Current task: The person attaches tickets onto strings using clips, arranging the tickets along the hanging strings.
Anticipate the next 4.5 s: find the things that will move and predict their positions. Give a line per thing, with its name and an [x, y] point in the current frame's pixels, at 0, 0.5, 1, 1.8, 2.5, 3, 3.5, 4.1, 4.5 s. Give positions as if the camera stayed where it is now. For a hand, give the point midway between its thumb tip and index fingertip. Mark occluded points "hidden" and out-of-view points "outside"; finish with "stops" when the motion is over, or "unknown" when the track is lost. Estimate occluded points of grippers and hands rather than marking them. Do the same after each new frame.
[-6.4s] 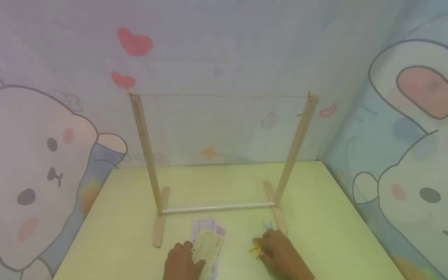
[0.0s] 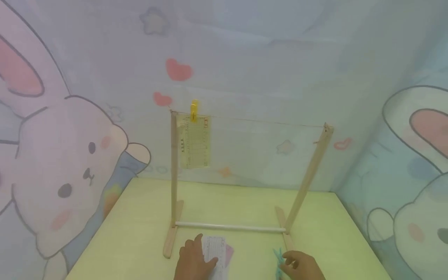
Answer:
white printed ticket: [215, 255] [215, 257] [214, 256] [219, 254] [220, 254] [217, 252] [215, 202] [222, 153] [222, 150]
light blue clip: [279, 256] [279, 256] [279, 255] [274, 255] [272, 249] [266, 249] [267, 197] [254, 121] [228, 113]
left hand: [209, 241] [212, 252] [208, 248] [209, 246] [210, 247] [209, 239] [206, 197] [213, 151] [212, 149]
right hand: [276, 252] [272, 255] [272, 248] [267, 249] [263, 240] [262, 235] [266, 192] [256, 123] [232, 110]

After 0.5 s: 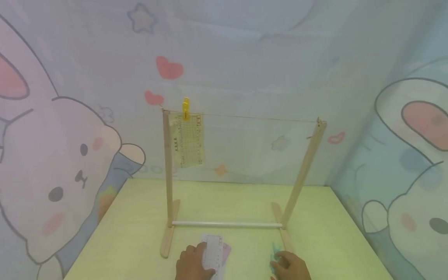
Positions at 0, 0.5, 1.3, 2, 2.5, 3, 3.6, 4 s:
white printed ticket: [213, 255] [211, 254] [216, 252] [218, 252] [215, 250] [211, 201] [216, 152] [216, 148]
light blue clip: [275, 251] [276, 251] [271, 250] [269, 245] [263, 245] [262, 193] [247, 118] [220, 110]
left hand: [210, 251] [206, 246] [207, 244] [207, 246] [207, 238] [201, 196] [207, 149] [206, 147]
right hand: [269, 251] [269, 244] [265, 245] [260, 236] [259, 231] [262, 188] [249, 120] [224, 107]

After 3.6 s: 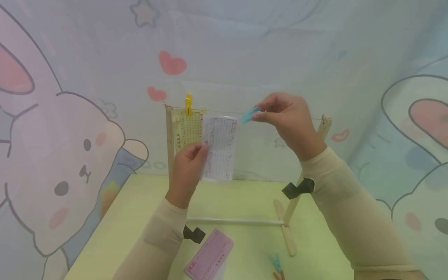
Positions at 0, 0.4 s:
light blue clip: [250, 115] [223, 107]
right hand: [252, 117] [227, 104]

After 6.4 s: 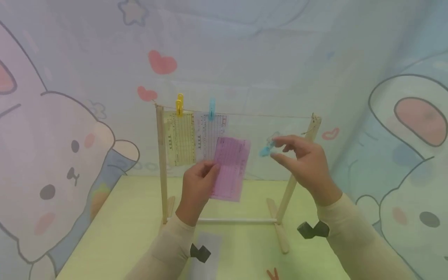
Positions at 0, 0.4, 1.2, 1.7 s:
pink printed ticket: [230, 169] [239, 153] [240, 147] [241, 146]
light blue clip: [267, 149] [253, 110] [247, 109] [245, 111]
left hand: [219, 165] [230, 149] [231, 144] [231, 142]
right hand: [267, 149] [255, 110] [247, 105] [245, 108]

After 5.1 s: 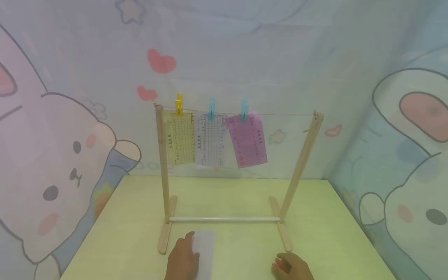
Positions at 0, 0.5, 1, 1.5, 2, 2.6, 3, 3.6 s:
blank white ticket: [204, 254] [208, 250] [210, 248] [229, 225] [264, 170] [280, 150] [279, 146] [279, 146]
red clip: [281, 265] [278, 259] [271, 264] [282, 221] [297, 148] [292, 112] [286, 112] [286, 111]
left hand: [196, 237] [200, 234] [202, 230] [221, 210] [251, 161] [264, 143] [263, 139] [264, 138]
right hand: [270, 255] [268, 250] [266, 250] [278, 213] [295, 146] [290, 109] [282, 109] [284, 109]

